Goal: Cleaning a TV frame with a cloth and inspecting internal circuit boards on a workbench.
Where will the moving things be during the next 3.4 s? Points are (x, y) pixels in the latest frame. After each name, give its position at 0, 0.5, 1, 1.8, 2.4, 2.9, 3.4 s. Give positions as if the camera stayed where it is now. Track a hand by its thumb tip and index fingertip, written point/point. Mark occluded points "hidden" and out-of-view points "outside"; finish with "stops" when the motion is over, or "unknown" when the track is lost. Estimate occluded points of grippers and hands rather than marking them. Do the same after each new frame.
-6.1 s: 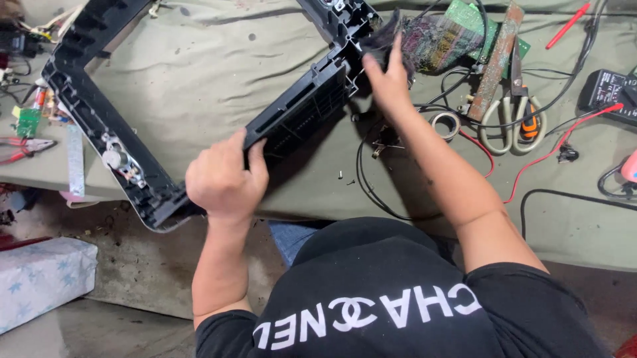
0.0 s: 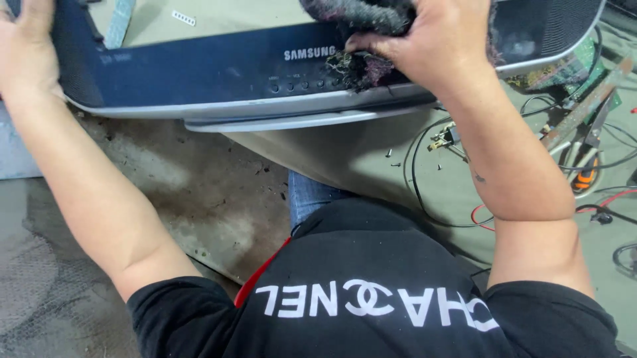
black and silver Samsung TV frame: (289, 55) (304, 46) (327, 33) (345, 72) (333, 77) (338, 72) (333, 75)
dark frayed cleaning cloth: hidden hidden hidden (431, 81) (391, 73) (397, 76) (402, 72)
left hand: outside outside outside/(293, 13) (319, 45)/(300, 40) (347, 58)/(310, 58) (358, 55)/(313, 58) (364, 54)/(316, 61)

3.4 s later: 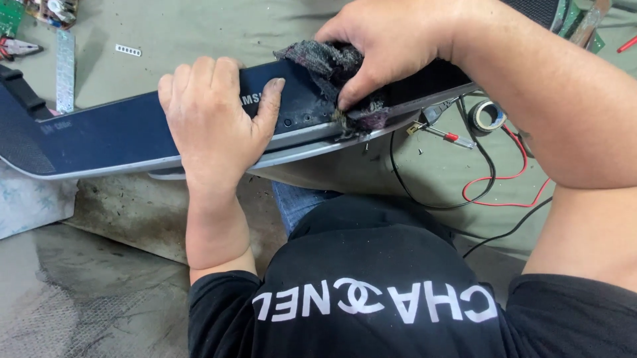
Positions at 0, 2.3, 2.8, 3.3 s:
black and silver Samsung TV frame: (254, 104) (291, 107) (292, 109) (272, 97)
dark frayed cleaning cloth: (333, 80) hidden hidden (439, 68)
left hand: (277, 77)/(233, 93) (272, 94)/(233, 90) (280, 116)/(239, 108) (278, 81)/(235, 75)

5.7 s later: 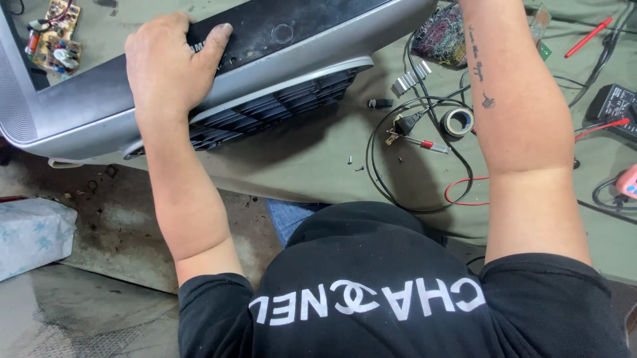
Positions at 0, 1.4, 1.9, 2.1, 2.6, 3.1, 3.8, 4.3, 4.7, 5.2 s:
black and silver Samsung TV frame: (224, 65) hidden hidden hidden (204, 100) (211, 97) (219, 98) (210, 74) stops
dark frayed cleaning cloth: hidden hidden (352, 61) (320, 85) (357, 141) (307, 105) (311, 131) (345, 176) (353, 171) (351, 169)
roll of black tape: (458, 122) (458, 122) (458, 122) (458, 122) (458, 122) (458, 122) (458, 122) (458, 122) (474, 124) (572, 186)

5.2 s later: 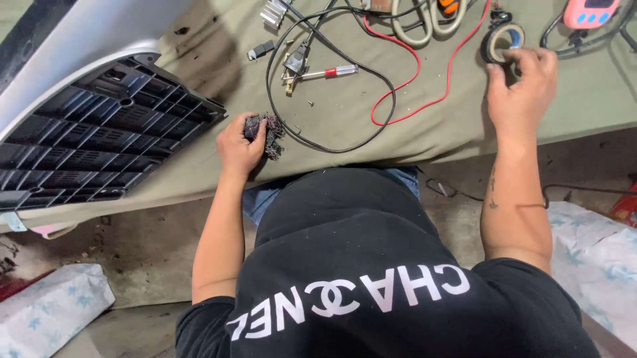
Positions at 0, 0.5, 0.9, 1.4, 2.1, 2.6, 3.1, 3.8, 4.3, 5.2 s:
dark frayed cleaning cloth: (264, 133) (258, 131) (244, 127) (245, 128) (243, 117) (236, 112) (269, 103) (295, 132) (365, 19) (291, 14)
long narrow green and brown circuit board: (380, 6) (380, 6) outside outside outside outside (261, 40) (244, 54) (276, 62) (296, 63)
left hand: (263, 121)/(256, 117) (250, 119)/(237, 101) (235, 118)/(215, 100) (243, 121)/(215, 105) (242, 140)/(248, 114) (236, 133)/(239, 114) (279, 90)/(270, 69) (279, 79)/(277, 75) (285, 99)/(280, 80) (296, 104)/(285, 79)
right hand: (493, 65)/(506, 54) (387, 37)/(401, 10) outside outside outside outside (288, 99)/(278, 82) (295, 124)/(290, 116) (375, 12)/outside (288, 25)/outside

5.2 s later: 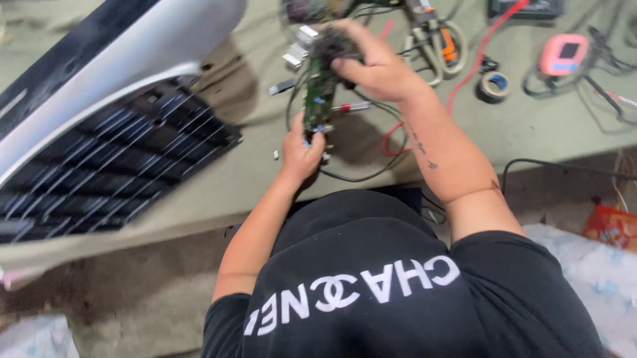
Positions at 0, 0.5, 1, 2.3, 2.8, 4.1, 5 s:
dark frayed cleaning cloth: (336, 50) (340, 48) (350, 52) (360, 79) (348, 82) (362, 39) (373, 52)
long narrow green and brown circuit board: (320, 94) (320, 100) (333, 96) (328, 90) (317, 91) (334, 93) (343, 94)
left hand: (317, 132)/(307, 109) (319, 132)/(308, 107) (325, 133)/(316, 107) (321, 132)/(312, 109) (317, 131)/(308, 110) (326, 137)/(318, 115) (325, 136)/(319, 114)
right hand: (335, 59)/(324, 32) (324, 54)/(342, 55) (334, 54)/(347, 59) (365, 39)/(344, 46) (346, 87)/(339, 69) (362, 45)/(351, 26) (362, 50)/(360, 38)

